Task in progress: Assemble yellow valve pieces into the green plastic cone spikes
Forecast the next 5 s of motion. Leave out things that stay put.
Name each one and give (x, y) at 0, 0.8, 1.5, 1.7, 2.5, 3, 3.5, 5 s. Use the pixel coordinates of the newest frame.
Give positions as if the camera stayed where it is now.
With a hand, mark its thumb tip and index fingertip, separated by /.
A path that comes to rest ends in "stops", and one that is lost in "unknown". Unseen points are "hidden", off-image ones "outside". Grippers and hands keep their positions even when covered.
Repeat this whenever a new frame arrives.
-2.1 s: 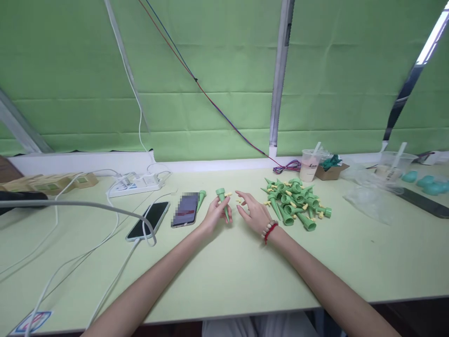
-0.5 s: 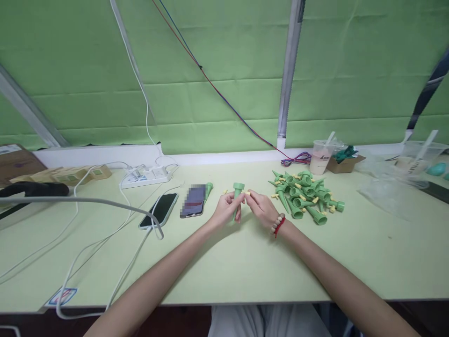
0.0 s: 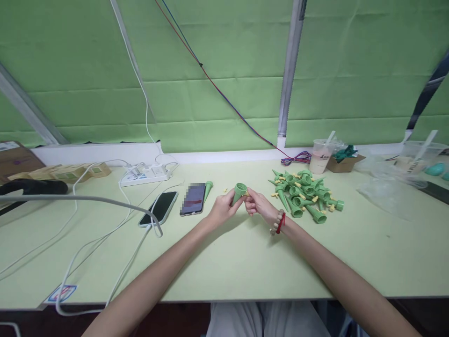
green plastic cone spike: (239, 194) (238, 194) (240, 191) (240, 191) (239, 192) (248, 193) (269, 172) hidden
green plastic cone spike: (208, 189) (208, 189) (208, 189) (208, 189) (208, 189) (208, 189) (208, 186) (224, 176)
left hand: (244, 198)/(240, 201) (246, 194)/(246, 201) (244, 198)/(241, 201) (244, 198)/(242, 200) (244, 199)/(242, 202) (246, 210)/(245, 200) (226, 197)/(226, 189) (224, 173)/(218, 162)
right hand: (245, 187)/(252, 201) (248, 192)/(247, 200) (249, 192)/(248, 199) (248, 192)/(246, 198) (245, 193)/(245, 186) (245, 194)/(243, 184) (273, 168)/(274, 159) (252, 194)/(243, 187)

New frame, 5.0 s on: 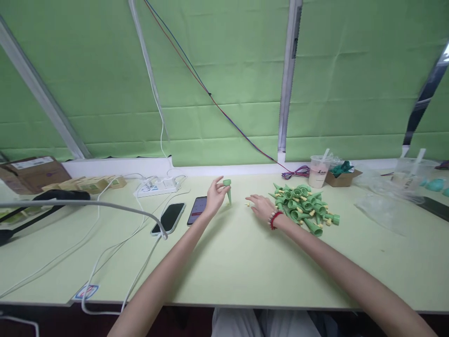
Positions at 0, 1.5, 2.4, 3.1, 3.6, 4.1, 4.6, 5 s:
green plastic cone spike: (228, 189) (244, 213) (244, 220) (242, 214) (239, 217) (237, 216) (241, 214) (240, 211)
left hand: (229, 186)/(223, 176) (246, 214)/(246, 204) (251, 222)/(248, 213) (247, 214)/(247, 198) (246, 225)/(253, 205) (248, 219)/(247, 194) (247, 220)/(250, 204) (246, 213)/(244, 195)
right hand: (254, 206)/(246, 199) (257, 200)/(256, 204) (249, 213)/(255, 214) (249, 209)/(248, 207) (249, 212)/(255, 224) (249, 212)/(250, 219) (248, 210)/(253, 225) (248, 210)/(249, 210)

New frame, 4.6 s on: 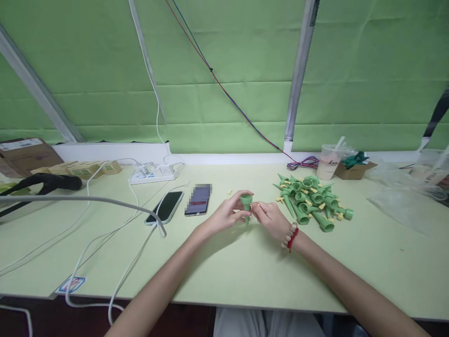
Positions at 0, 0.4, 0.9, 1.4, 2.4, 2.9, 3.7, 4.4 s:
left hand: (251, 213)/(255, 195) (250, 205)/(248, 185) (253, 208)/(254, 191) (251, 206)/(253, 192) (251, 203)/(249, 191) (254, 212)/(254, 195) (253, 211)/(251, 194) (252, 205)/(252, 198)
right hand: (252, 201)/(257, 218) (252, 202)/(253, 202) (255, 202)/(259, 212) (253, 202)/(253, 204) (253, 201)/(256, 201) (255, 198)/(261, 214) (254, 203)/(255, 214) (253, 203)/(254, 201)

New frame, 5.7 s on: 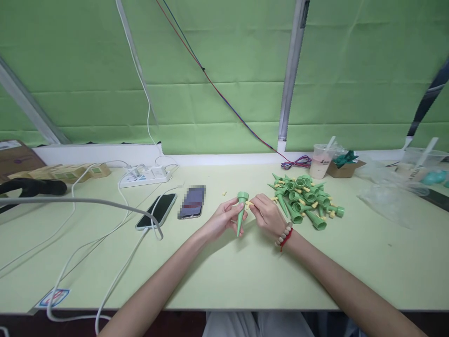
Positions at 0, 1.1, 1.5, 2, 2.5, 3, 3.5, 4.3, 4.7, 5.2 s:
left hand: (245, 204)/(249, 207) (248, 209)/(250, 195) (248, 206)/(250, 194) (245, 208)/(253, 199) (247, 213)/(248, 192) (247, 208)/(248, 195) (250, 213)/(252, 201) (248, 210)/(251, 198) (250, 213)/(252, 203) (245, 211)/(247, 204)
right hand: (251, 204)/(250, 212) (250, 198)/(257, 215) (250, 197)/(257, 214) (250, 203)/(250, 204) (250, 197)/(253, 216) (246, 203)/(251, 204) (251, 202)/(255, 210) (252, 199)/(253, 202) (252, 200)/(253, 211) (253, 197)/(250, 215)

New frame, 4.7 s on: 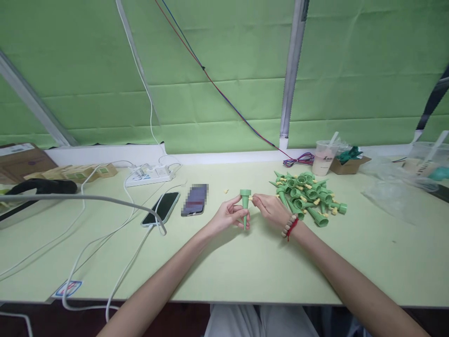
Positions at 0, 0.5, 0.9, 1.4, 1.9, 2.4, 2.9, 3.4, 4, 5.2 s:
green plastic cone spike: (245, 204) (243, 199) (216, 183) (224, 187) (224, 187) (226, 189) (224, 186) (225, 185) (226, 187) (236, 192)
yellow valve piece: (251, 199) (248, 203) (223, 182) (228, 188) (229, 189) (231, 192) (228, 189) (229, 188) (232, 185) (240, 188)
small yellow valve cap: (227, 191) (227, 191) hidden hidden hidden hidden hidden hidden (248, 207) (258, 188)
left hand: (250, 210)/(253, 200) (245, 208)/(248, 201) (223, 186)/(224, 185) (227, 190)/(227, 192) (228, 190)/(229, 191) (229, 192)/(229, 195) (227, 190)/(228, 192) (229, 188)/(228, 193) (232, 185)/(235, 189) (242, 196)/(242, 188)
right hand: (253, 197)/(253, 208) (253, 194)/(250, 211) (253, 196)/(253, 211) (247, 199)/(248, 215) (248, 199)/(249, 215) (247, 201)/(249, 217) (243, 208)/(245, 223) (241, 212)/(246, 221) (248, 211)/(246, 204) (258, 185)/(258, 185)

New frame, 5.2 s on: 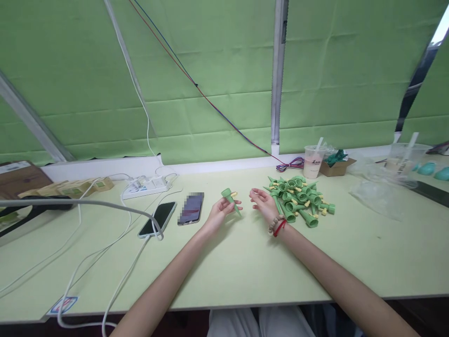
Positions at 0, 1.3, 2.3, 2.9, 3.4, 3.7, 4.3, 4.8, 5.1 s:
green plastic cone spike: (230, 199) (226, 198) (229, 203) (229, 204) (234, 204) (236, 206) (235, 210) (235, 217) (238, 216)
yellow valve piece: (234, 195) (232, 195) (234, 200) (235, 202) (240, 202) (243, 204) (240, 209) (241, 214) (244, 211)
small yellow valve cap: (251, 194) (247, 194) (244, 197) (241, 199) (242, 202) (245, 204) (242, 208) (243, 215) (247, 211)
left hand: (236, 202)/(236, 195) (236, 199)/(235, 196) (221, 193)/(235, 200) (224, 195)/(238, 197) (232, 200)/(245, 195) (236, 204)/(248, 199) (232, 201)/(245, 195) (235, 203)/(251, 207) (238, 203)/(249, 215)
right hand: (251, 191)/(251, 191) (247, 195)/(244, 191) (246, 196)/(244, 193) (244, 199)/(242, 198) (244, 200)/(243, 203) (244, 198)/(244, 211) (239, 204)/(243, 206) (237, 206)/(250, 214) (243, 198)/(250, 209)

